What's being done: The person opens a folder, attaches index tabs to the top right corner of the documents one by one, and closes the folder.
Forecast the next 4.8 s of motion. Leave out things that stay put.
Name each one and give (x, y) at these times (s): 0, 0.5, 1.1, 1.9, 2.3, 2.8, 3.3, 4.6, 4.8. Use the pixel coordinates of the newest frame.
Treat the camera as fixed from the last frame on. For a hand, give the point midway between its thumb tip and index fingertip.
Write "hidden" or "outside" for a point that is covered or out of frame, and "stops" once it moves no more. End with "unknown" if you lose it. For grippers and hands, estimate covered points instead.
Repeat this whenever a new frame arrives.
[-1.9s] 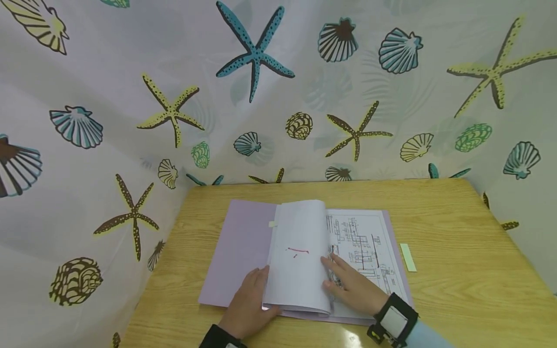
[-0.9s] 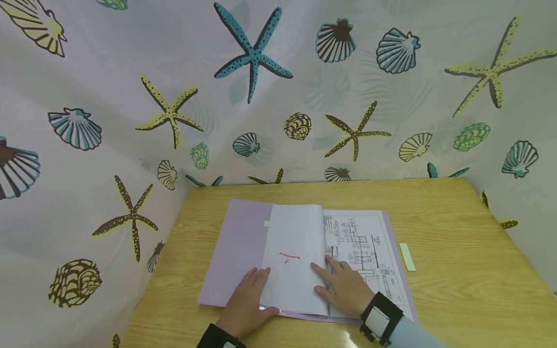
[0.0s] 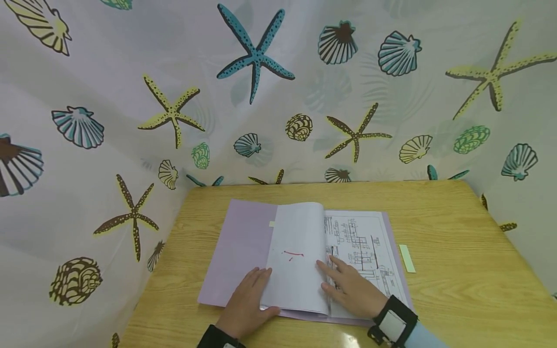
pale green index tab pad: (406, 258) (406, 258) (407, 257) (408, 255) (404, 251) (360, 259) (329, 291) (324, 296) (323, 294)
left hand: (278, 283) (279, 282) (282, 282) (282, 282) (281, 279) (289, 275) (311, 283) (319, 288) (318, 287)
right hand: (320, 267) (372, 249) (403, 260) (408, 258) (403, 252) (359, 261) (331, 288) (326, 288) (327, 287)

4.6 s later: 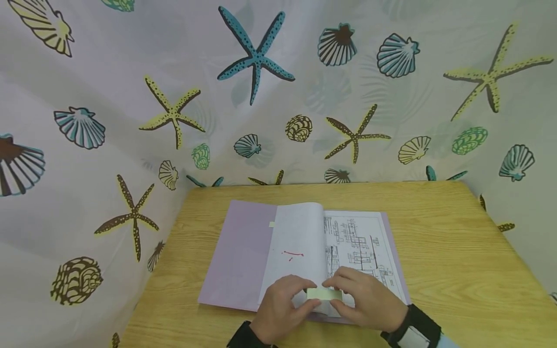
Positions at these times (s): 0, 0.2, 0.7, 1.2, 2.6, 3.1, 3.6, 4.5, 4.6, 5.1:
pale green index tab pad: (324, 294) (323, 292) (322, 288) (320, 284) (328, 277) (330, 276) (338, 269) (403, 251) (408, 252) (413, 258)
single pale green index tab: hidden hidden hidden hidden (328, 288) (325, 284) (322, 282) (310, 280) stops
left hand: (318, 288) (318, 287) (316, 284) (313, 280) (329, 292) (322, 293) (316, 292) (300, 289) stops
right hand: (325, 288) (327, 286) (326, 279) (329, 278) (329, 275) (332, 273) (342, 266) (401, 247) (407, 247) (417, 259)

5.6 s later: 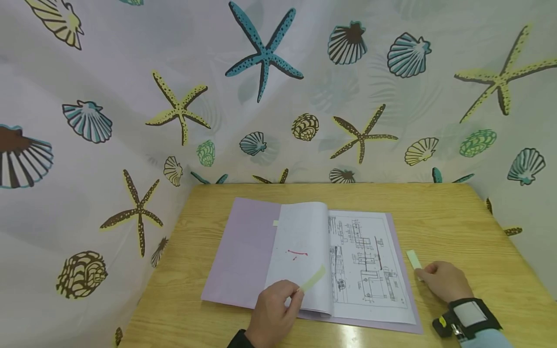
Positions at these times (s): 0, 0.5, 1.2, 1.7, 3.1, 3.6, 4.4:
single pale green index tab: (313, 279) (315, 279) (323, 275) (321, 284) (333, 288) (369, 241) (379, 232)
left hand: (302, 289) (304, 289) (314, 285) (317, 288) (325, 282) (331, 292) (342, 309)
right hand: (417, 269) (408, 262) (326, 281) (318, 280) (327, 280) (367, 235) (375, 227)

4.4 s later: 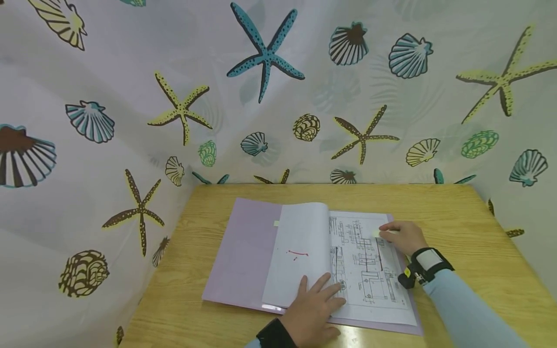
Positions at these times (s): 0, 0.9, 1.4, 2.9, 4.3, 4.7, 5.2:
single pale green index tab: (380, 233) (378, 234) (378, 233) (378, 234) (391, 236) (391, 235) (384, 234)
left hand: (342, 310) (344, 314) (344, 314) (344, 314) (345, 313) (346, 313) (337, 298)
right hand: (376, 228) (372, 229) (372, 229) (385, 223) (364, 238) (362, 236) (366, 245)

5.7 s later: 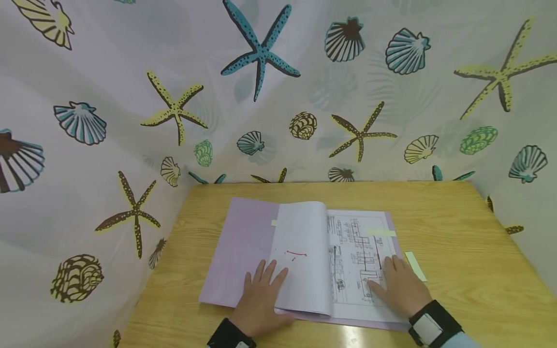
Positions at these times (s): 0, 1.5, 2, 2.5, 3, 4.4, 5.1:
left hand: (294, 287) (279, 290) stops
right hand: (373, 267) (369, 276) (373, 278) (372, 279) (370, 280) (388, 246) (388, 245)

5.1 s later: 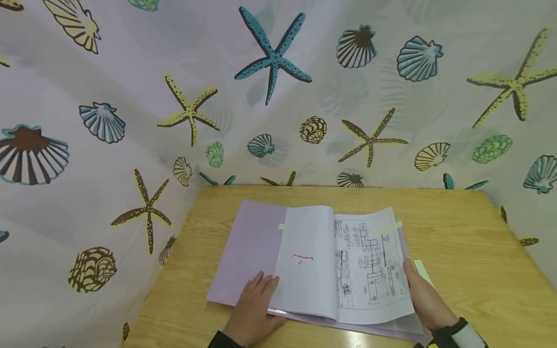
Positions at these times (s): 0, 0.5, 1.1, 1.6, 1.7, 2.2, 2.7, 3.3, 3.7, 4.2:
white sheet with technical drawing: (371, 264) (357, 263) (313, 253) (307, 260) stops
right hand: (397, 251) (380, 256) (333, 270) (326, 276) (325, 277) (320, 280) (319, 280) (323, 277) (347, 263) (408, 256)

